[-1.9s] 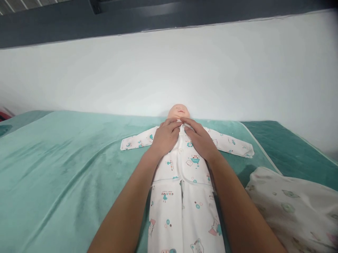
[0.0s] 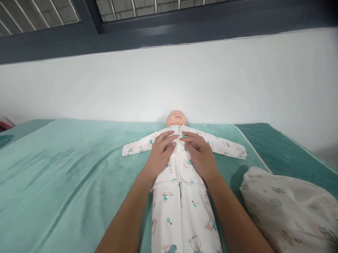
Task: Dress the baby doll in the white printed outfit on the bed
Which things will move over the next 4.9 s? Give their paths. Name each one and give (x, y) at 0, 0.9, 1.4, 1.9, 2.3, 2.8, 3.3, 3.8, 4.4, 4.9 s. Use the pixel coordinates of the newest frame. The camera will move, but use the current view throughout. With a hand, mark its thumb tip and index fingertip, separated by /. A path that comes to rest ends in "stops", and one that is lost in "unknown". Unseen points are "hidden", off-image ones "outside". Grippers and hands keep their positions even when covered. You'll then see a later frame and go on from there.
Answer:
white printed baby shirt: (180, 160) (179, 160) (180, 160) (180, 160) (180, 161) (180, 160) (179, 162) (179, 162) (180, 163) (201, 144)
left hand: (174, 143)/(181, 137) (170, 144)/(181, 143) (171, 143)/(179, 141) (171, 144)/(180, 143) (171, 145)/(180, 144) (176, 152)/(179, 155) (179, 156)/(177, 159) (179, 153)/(179, 158) (184, 157)/(183, 155) (153, 137)/(152, 139)
right hand: (188, 143)/(180, 141) (186, 144)/(181, 139) (184, 144)/(182, 141) (184, 142)/(182, 143) (185, 140)/(184, 144) (188, 138)/(188, 149) (181, 143)/(182, 156) (180, 146)/(182, 160) (177, 147)/(183, 151) (211, 135)/(213, 139)

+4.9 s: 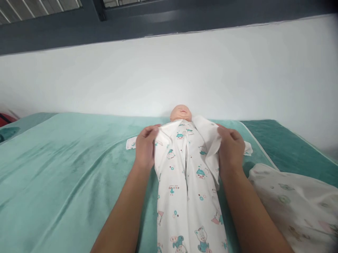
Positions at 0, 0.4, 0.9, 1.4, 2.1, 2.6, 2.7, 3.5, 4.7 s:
white printed baby shirt: (207, 138) (204, 139) (225, 142) (210, 153) (156, 159) (156, 160) (155, 160) (156, 157) (160, 156)
left hand: (158, 131)/(157, 133) (160, 133)/(164, 130) (162, 129)/(168, 124) (157, 130)/(163, 126) (152, 132)/(159, 129) (152, 131)/(157, 131) (151, 132)/(156, 132) (152, 131)/(157, 131) (145, 136)/(149, 128)
right hand: (218, 130)/(219, 134) (201, 135)/(200, 130) (196, 129)/(192, 123) (205, 129)/(198, 127) (207, 130)/(200, 126) (205, 127)/(205, 132) (206, 127)/(205, 133) (164, 130)/(163, 128) (163, 135)/(162, 132)

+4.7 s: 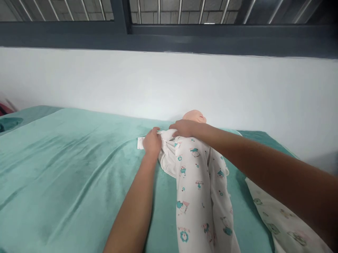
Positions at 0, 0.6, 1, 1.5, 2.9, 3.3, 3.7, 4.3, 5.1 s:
baby doll: (194, 119) (200, 118) (197, 121) (192, 123) (199, 123) (196, 121) (193, 122) (185, 122) (178, 118)
white printed baby shirt: (168, 155) (171, 157) (171, 158) (170, 160) (217, 136) (224, 138) (223, 139) (218, 160) (212, 157)
left hand: (156, 135)/(159, 129) (154, 142)/(158, 131) (157, 141)/(161, 135) (157, 140)/(161, 136) (182, 133)/(183, 127) (216, 137)/(212, 138) (213, 140)/(210, 139) (209, 144)/(209, 143) (198, 133)/(201, 131)
right hand: (174, 136)/(171, 133) (181, 132)/(180, 129) (176, 134)/(176, 132) (172, 134)/(170, 130) (218, 140)/(217, 134) (220, 139)/(217, 134) (218, 139)/(216, 134) (217, 139)/(215, 135) (222, 140)/(222, 136)

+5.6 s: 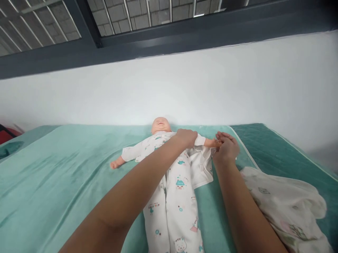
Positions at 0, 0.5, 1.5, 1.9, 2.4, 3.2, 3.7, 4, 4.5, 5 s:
baby doll: (161, 131) (171, 150) stops
white printed baby pants: (172, 197) (173, 193) (175, 211) (177, 212) (177, 210) (173, 203) (173, 205) (175, 208) (174, 206) (175, 215)
left hand: (191, 145)/(194, 140) (162, 140)/(165, 137) (166, 146)/(162, 150) (152, 153)/(152, 159) (151, 189)/(146, 185) (152, 177)/(149, 175) (153, 187)/(150, 189) (160, 225)/(151, 214) (158, 217)/(150, 211) (156, 216)/(151, 210)
right hand: (220, 138)/(224, 134) (179, 140)/(178, 135) (180, 149)/(185, 158) (183, 153)/(194, 165) (188, 154)/(192, 167) (181, 195)/(187, 183) (178, 190)/(189, 188) (183, 188)/(188, 186) (181, 188)/(189, 188) (187, 218)/(198, 225)

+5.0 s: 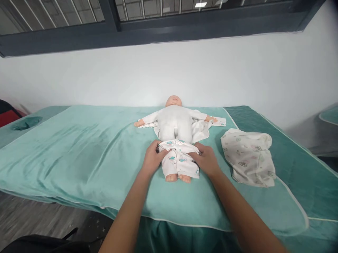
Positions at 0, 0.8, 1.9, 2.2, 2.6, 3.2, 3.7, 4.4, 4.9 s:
white printed baby pants: (179, 158) (179, 159) (180, 160) (181, 163) (181, 163) (182, 179) (184, 200) (160, 160) (152, 168)
left hand: (169, 149)/(164, 148) (168, 149)/(164, 148) (179, 182)/(169, 152) (179, 180)/(169, 153) (178, 182)/(170, 155) (162, 190)/(163, 182) (140, 233)/(150, 206) (130, 71)/(117, 89) unknown
right hand: (188, 150)/(195, 154) (189, 150)/(196, 155) (189, 150)/(195, 155) (190, 169)/(189, 168) (182, 179)/(188, 168) (185, 194)/(178, 184) (211, 204)/(206, 191) (185, 124)/(194, 96) unknown

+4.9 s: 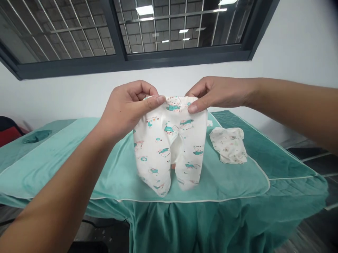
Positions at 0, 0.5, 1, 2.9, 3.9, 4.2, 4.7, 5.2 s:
baby doll: (174, 156) (174, 156) (174, 156) (147, 123) (125, 127) stops
white printed baby shirt: (209, 124) (209, 124) (209, 124) (209, 124) (161, 127) (174, 131) (188, 136) (177, 126)
white printed baby pants: (171, 137) (180, 143) (176, 128) (152, 154) (152, 154) (152, 154) (176, 147) (168, 123)
left hand: (165, 98)/(155, 102) (155, 120)/(146, 125) (179, 130)/(172, 121) (144, 118)/(147, 122) (118, 130)/(115, 131) (144, 146)/(142, 148) (168, 138)/(172, 138) (160, 114)/(154, 109)
right hand: (185, 115)/(190, 116) (189, 109)/(202, 112) (169, 89)/(175, 91) (151, 108)/(157, 110) (154, 117)/(160, 122) (176, 124)/(178, 124) (178, 130)/(177, 132) unknown

